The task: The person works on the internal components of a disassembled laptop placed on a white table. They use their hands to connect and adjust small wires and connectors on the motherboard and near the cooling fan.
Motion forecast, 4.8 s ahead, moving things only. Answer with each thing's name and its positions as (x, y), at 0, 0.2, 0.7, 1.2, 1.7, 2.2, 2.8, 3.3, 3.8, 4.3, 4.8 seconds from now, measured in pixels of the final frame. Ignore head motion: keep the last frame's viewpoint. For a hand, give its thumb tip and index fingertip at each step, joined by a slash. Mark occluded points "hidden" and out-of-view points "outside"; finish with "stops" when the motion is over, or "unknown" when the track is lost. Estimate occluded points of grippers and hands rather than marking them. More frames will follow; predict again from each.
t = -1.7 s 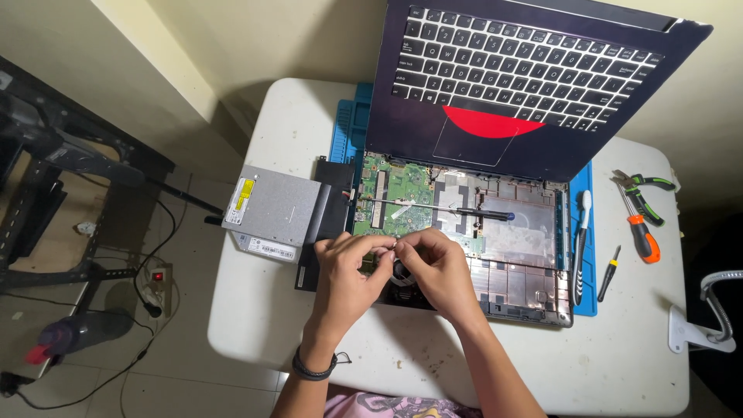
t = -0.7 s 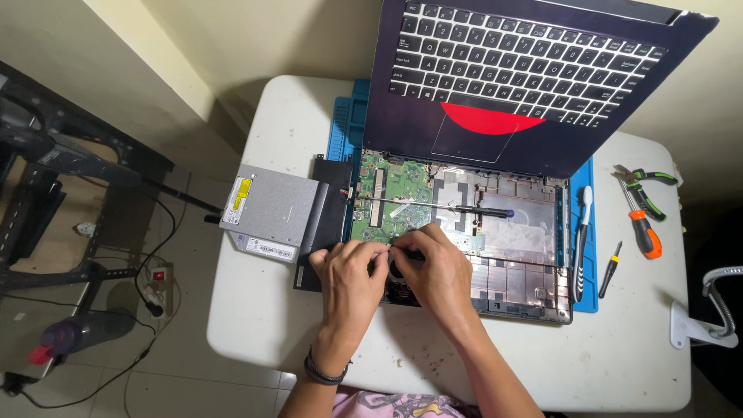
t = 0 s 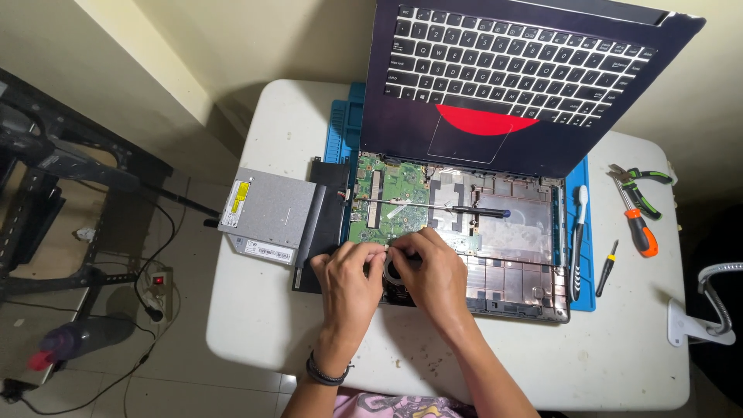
long screwdriver with black and blue handle: (439, 207) (439, 207) (439, 207) (439, 207) (439, 207) (439, 207) (439, 207) (439, 207) (439, 207) (439, 207) (466, 205)
left hand: (382, 256)/(383, 252) (383, 256)/(384, 253) (382, 253)/(383, 250) (382, 253)/(382, 253) (381, 253)/(382, 252) (380, 253)/(382, 252) (384, 248)/(389, 246) (423, 255)/(430, 249) (418, 257)/(420, 254) (461, 239)/(464, 234) (431, 212)/(440, 197)
right hand: (390, 251)/(393, 250) (389, 249)/(393, 248) (387, 250)/(393, 249) (389, 250)/(395, 250) (391, 247)/(393, 247) (393, 249)/(391, 249) (451, 229)/(447, 217) (440, 235)/(446, 238) (465, 232)/(459, 212) (475, 215)/(473, 201) (496, 214)/(490, 194)

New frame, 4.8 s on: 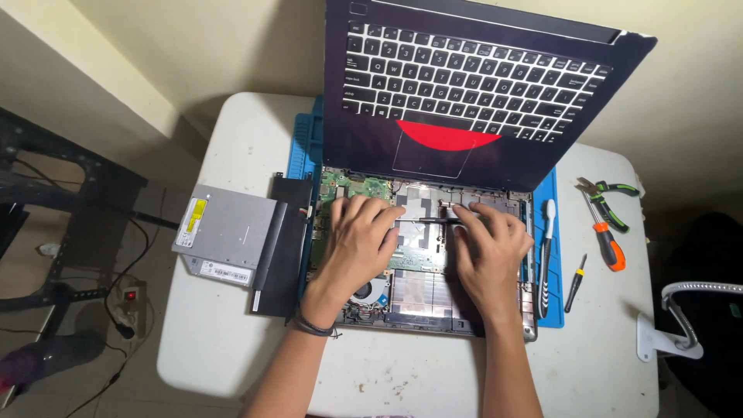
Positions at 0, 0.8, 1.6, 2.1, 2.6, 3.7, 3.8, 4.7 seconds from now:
long screwdriver with black and blue handle: (430, 221) (461, 210) (455, 216) stops
left hand: (393, 228)/(402, 213) (343, 207)/(360, 191) (395, 337)/(392, 325) (403, 365)/(389, 353) (396, 365)/(392, 344) (394, 366)/(386, 356) (396, 362)/(386, 366) (403, 357)/(384, 324)
right hand: (460, 230)/(453, 210) (491, 231)/(488, 225) (366, 267)/(361, 260) (327, 277)/(331, 285) (325, 273)/(333, 288) (331, 254)/(344, 272) (332, 255)/(338, 274) (352, 242)/(358, 248)

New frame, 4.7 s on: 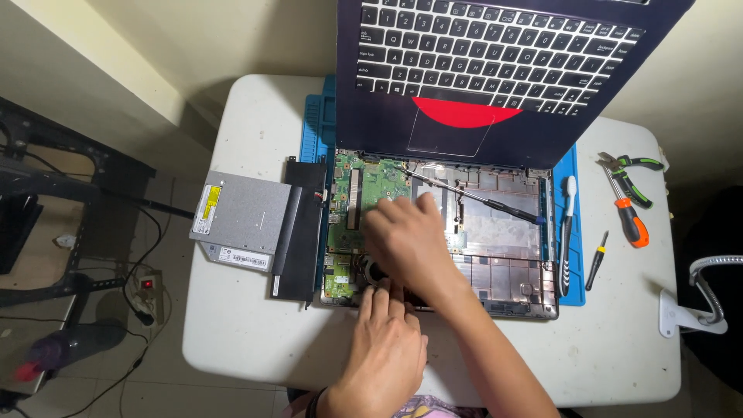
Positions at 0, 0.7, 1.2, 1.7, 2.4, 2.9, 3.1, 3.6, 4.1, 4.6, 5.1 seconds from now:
short white ribbon cable: hidden (436, 203) (422, 219) (418, 222) (418, 228) (417, 223) (419, 226) (399, 228) (342, 255) stops
left hand: (425, 339)/(405, 306) (428, 311)/(411, 296) (417, 226)/(412, 224) (410, 223)/(411, 226) (410, 226)/(411, 228) (405, 225)/(410, 229) (408, 228)/(413, 232) (422, 306)/(407, 293) (425, 335)/(397, 325) stops
right hand: (372, 225)/(378, 231) (433, 208)/(437, 211) (419, 226)/(421, 225) (426, 224)/(421, 215) (421, 226)/(417, 221) (425, 227)/(425, 212) (422, 228)/(422, 216) (405, 227)/(402, 221) (346, 255)/(345, 252) (341, 258)/(341, 254) (348, 258)/(342, 256)

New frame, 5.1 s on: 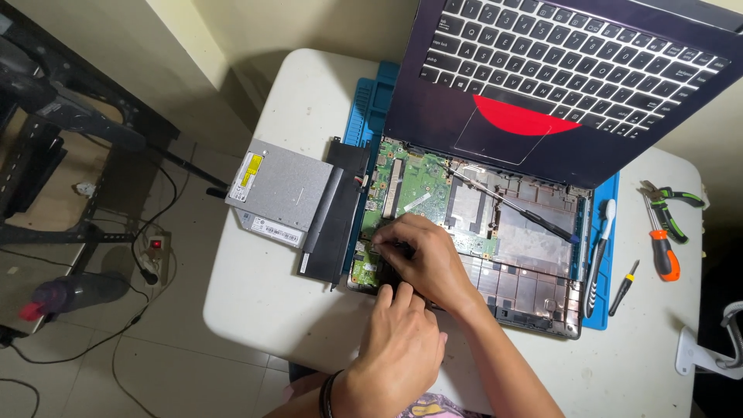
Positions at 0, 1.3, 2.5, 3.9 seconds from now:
left hand: (448, 336)/(421, 322) (447, 335)/(420, 324) (443, 330)/(420, 320) (358, 231)/(367, 231)

